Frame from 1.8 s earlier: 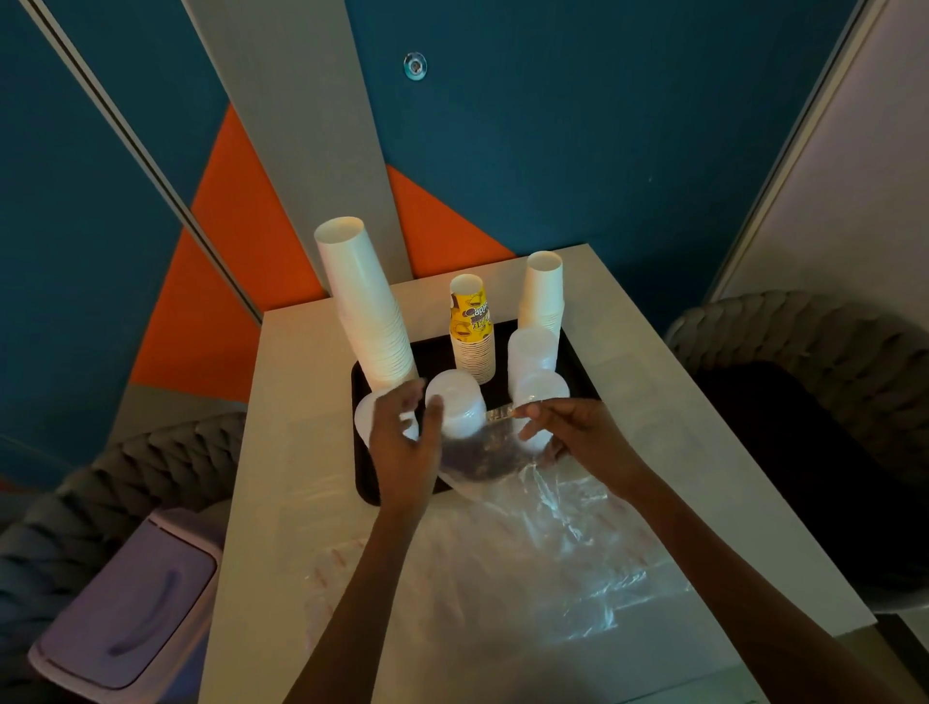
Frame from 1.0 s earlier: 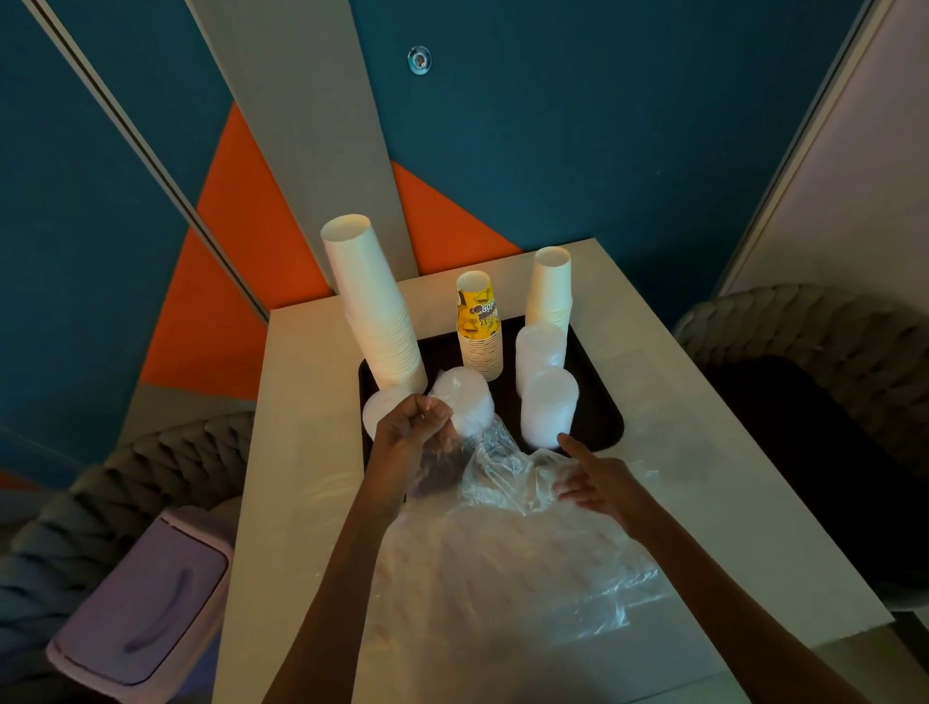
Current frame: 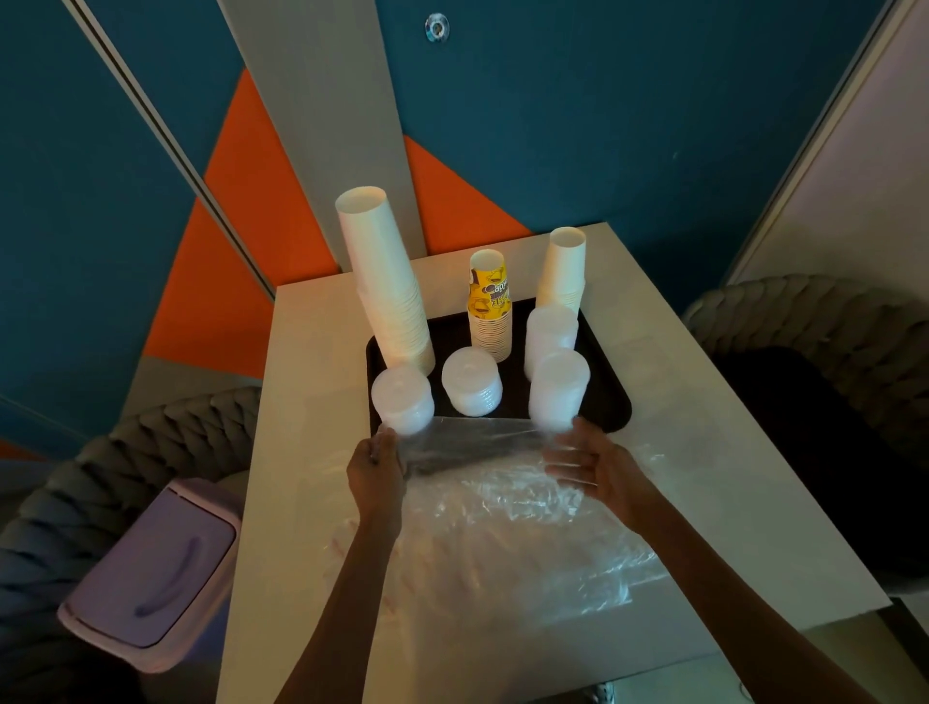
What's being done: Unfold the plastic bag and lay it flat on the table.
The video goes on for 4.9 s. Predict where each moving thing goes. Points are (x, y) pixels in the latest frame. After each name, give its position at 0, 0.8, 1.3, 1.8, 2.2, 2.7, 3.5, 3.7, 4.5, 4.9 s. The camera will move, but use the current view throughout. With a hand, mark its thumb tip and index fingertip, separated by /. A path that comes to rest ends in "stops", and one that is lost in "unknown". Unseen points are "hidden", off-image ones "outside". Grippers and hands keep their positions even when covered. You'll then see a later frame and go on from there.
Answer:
clear plastic bag: (486, 476) (507, 535) (511, 530) (505, 550) (499, 555) (511, 555) (512, 557) (509, 556) (535, 549) (535, 549)
left hand: (390, 429)/(399, 449) (402, 506)/(411, 504) (418, 513)/(420, 510) (418, 525)/(417, 533) (412, 522)/(397, 514) (456, 531)/(444, 501) (467, 529)/(448, 497) (470, 532)/(449, 502) (468, 521)/(453, 490) (478, 464)/(472, 453)
right hand: (570, 423)/(547, 439) (581, 475)/(573, 478) (598, 468)/(601, 481) (539, 513)/(537, 494) (491, 524)/(486, 495) (484, 515)/(482, 488) (491, 525)/(495, 491) (513, 519)/(520, 485) (541, 484)/(543, 485) (574, 444)/(585, 429)

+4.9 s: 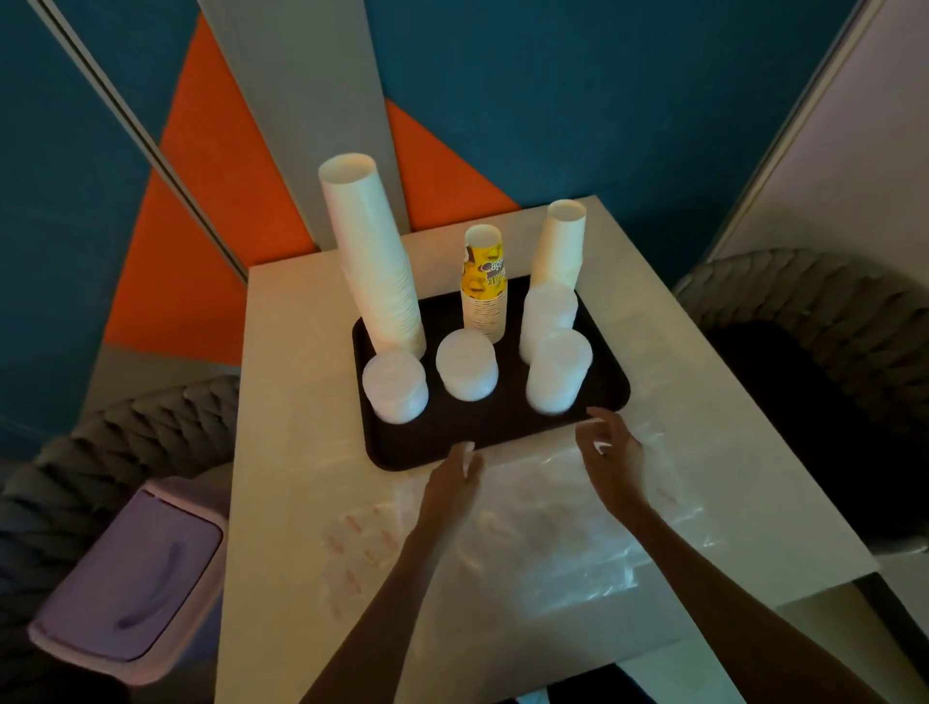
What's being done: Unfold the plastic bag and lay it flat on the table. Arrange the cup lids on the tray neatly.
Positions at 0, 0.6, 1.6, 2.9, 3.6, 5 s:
short stack of white lids: (395, 386) (395, 386) (395, 386) (395, 386) (395, 386) (492, 396)
short stack of white lids: (466, 364) (466, 364) (466, 364) (464, 369) (486, 372) (498, 361)
left hand: (481, 450)/(473, 438) (517, 350)/(513, 367) (527, 299)/(523, 303) (454, 371)/(431, 377) (474, 362)/(456, 370) (495, 393)/(458, 374)
right hand: (578, 426)/(588, 409) (594, 330)/(594, 328) (569, 285)/(561, 290) (480, 345)/(501, 329) (501, 353)/(523, 349) (512, 362)/(527, 350)

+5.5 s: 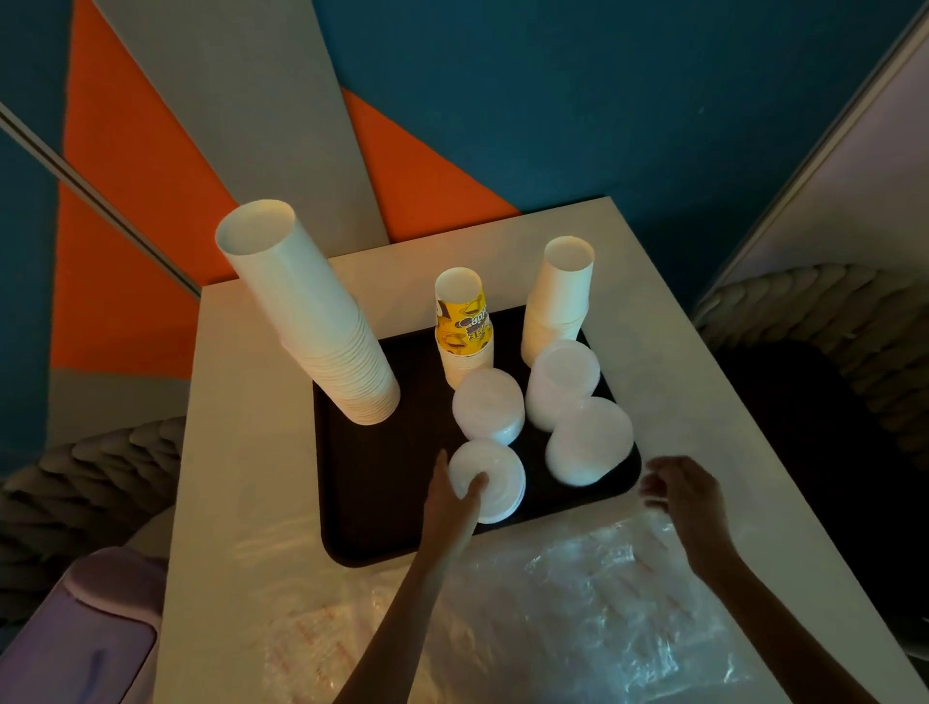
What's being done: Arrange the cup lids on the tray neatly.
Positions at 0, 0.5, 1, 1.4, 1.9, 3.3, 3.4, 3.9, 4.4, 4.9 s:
short stack of white lids: (486, 480) (508, 473) (524, 469) (531, 466) stops
short stack of white lids: (488, 406) (488, 406) (488, 406) (488, 406) (496, 401) (509, 396) stops
tall stack of white lids: (589, 441) (589, 441) (600, 432) (608, 429) (606, 431) stops
tall stack of white lids: (562, 382) (562, 382) (565, 376) (567, 375) (570, 375) (582, 372) stops
cup stack with yellow printed cup: (463, 325) (463, 325) (463, 325) (463, 325) (463, 325) (454, 331) (440, 344) (367, 435) (332, 442) (342, 477)
short stack of white paper cups: (557, 298) (557, 298) (557, 298) (557, 298) (557, 298) (539, 298) (525, 298) (441, 326) (409, 402) (416, 460)
left hand: (486, 469)/(442, 446) (499, 435)/(443, 420) (534, 445)/(479, 428) (522, 424)/(461, 418) (510, 400)/(468, 387) (476, 330)/(427, 298) (465, 341)/(413, 311) (392, 441)/(328, 401) (344, 455)/(293, 408) (350, 497)/(313, 441)
right hand: (656, 469)/(642, 470) (620, 370)/(609, 355) (595, 361)/(576, 354) (602, 356)/(583, 347) (589, 363)/(585, 343) (529, 297)/(552, 250) (513, 296)/(537, 248) (425, 329)/(446, 274) (386, 418)/(412, 350) (392, 494)/(416, 416)

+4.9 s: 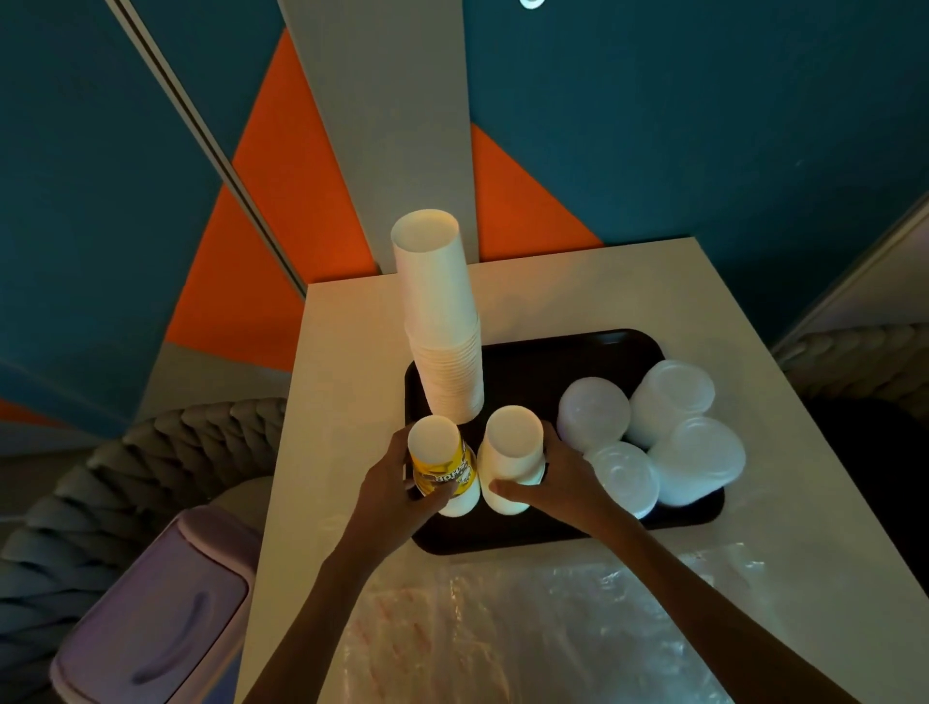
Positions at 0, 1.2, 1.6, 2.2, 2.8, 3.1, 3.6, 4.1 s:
cup stack with yellow printed cup: (443, 464) (441, 487) (441, 487) (441, 487) (442, 483) stops
tall stack of white paper cups: (440, 318) (440, 319) (450, 354) (458, 374) stops
left hand: (454, 482)/(428, 425) (470, 334)/(411, 284) (480, 379)/(427, 316) (462, 383)/(430, 335) (466, 514)/(429, 460) stops
right hand: (492, 485)/(515, 417) (502, 518)/(529, 437) (499, 520)/(523, 443) (500, 521)/(528, 442) (497, 517)/(529, 444) stops

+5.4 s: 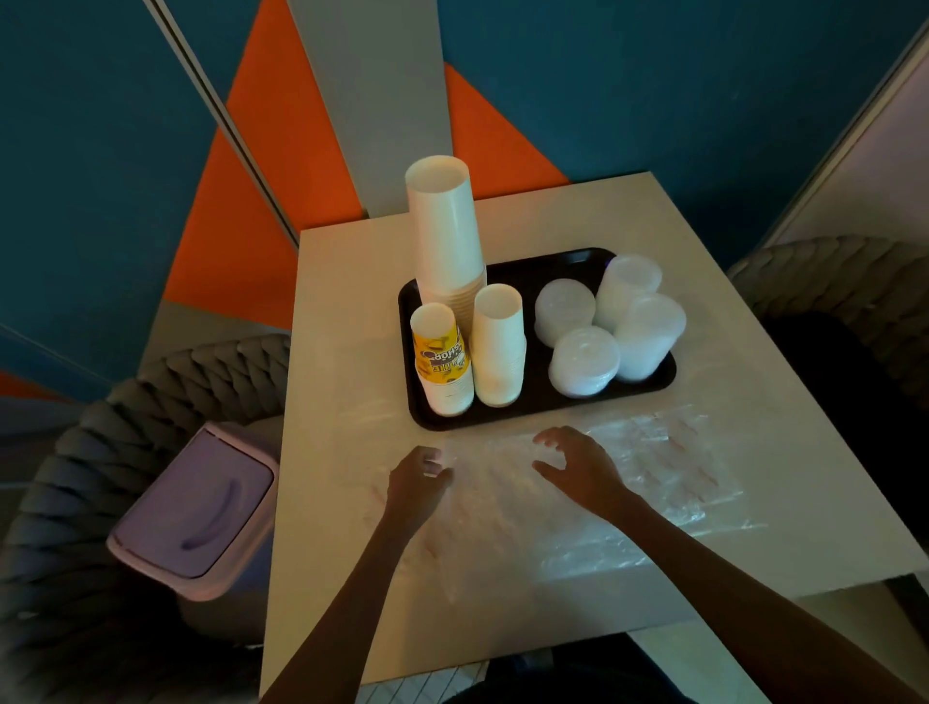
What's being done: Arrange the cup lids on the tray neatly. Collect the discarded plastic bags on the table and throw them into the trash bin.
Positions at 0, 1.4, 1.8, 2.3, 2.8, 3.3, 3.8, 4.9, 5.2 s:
clear plastic bag: (530, 508) (530, 508) (550, 502) (543, 484) (534, 484) (548, 486) (584, 443) (579, 417) (563, 404)
left hand: (450, 469)/(439, 457) (480, 509)/(448, 495) (475, 491)/(441, 469) (463, 464)/(469, 469) (439, 434)/(442, 448) (504, 383)/(505, 393) (554, 449)/(553, 439) (510, 391)/(514, 384) (499, 361)/(502, 358)
right hand: (531, 458)/(535, 437) (529, 437)/(524, 431) (531, 443)/(525, 447) (552, 438)/(547, 440) (583, 414)/(601, 432) (554, 460)/(546, 453) (623, 394)/(599, 390) (673, 357)/(654, 376) (660, 362)/(649, 330)

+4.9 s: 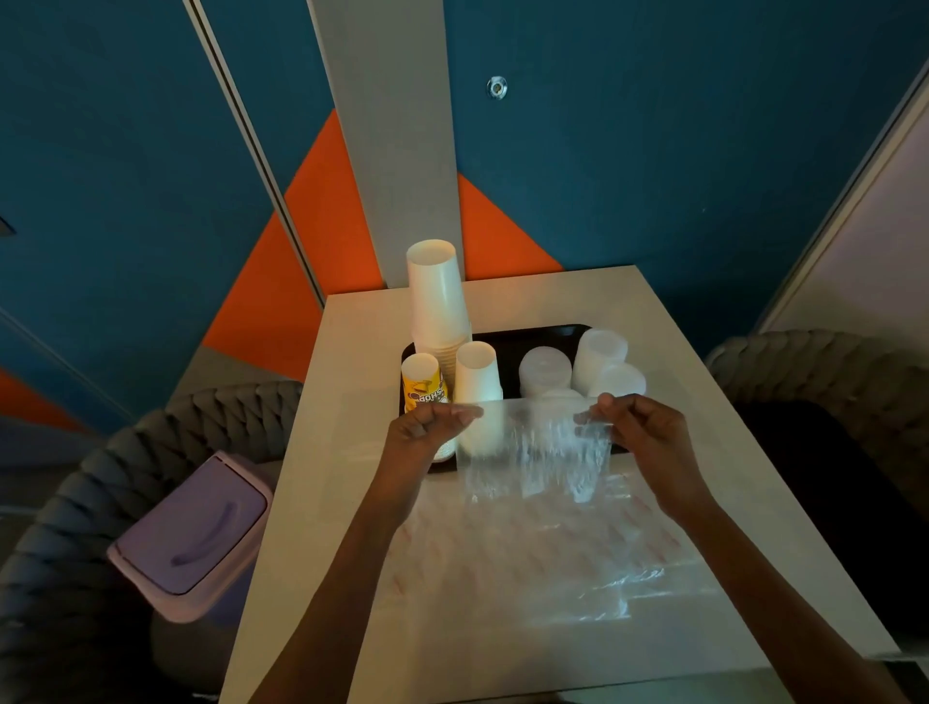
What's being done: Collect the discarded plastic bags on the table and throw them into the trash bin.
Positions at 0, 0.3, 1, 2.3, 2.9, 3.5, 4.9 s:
clear plastic bag: (533, 453) (520, 442) (517, 474) (466, 520) (267, 512) (236, 522) hidden
purple trash bin swing lid: (192, 528) (192, 528) (192, 528) (192, 528) (192, 528) (164, 493) (155, 479)
left hand: (467, 418)/(474, 415) (463, 395)/(466, 393) (476, 461)/(481, 463) (443, 545)/(444, 542) (243, 533)/(244, 533) (208, 525)/(213, 519) (412, 506)/(421, 493)
right hand: (600, 399)/(586, 415) (586, 400)/(587, 379) (559, 465)/(545, 454) (484, 523)/(479, 499) (257, 486)/(278, 487) (221, 514)/(237, 515) (474, 501)/(472, 486)

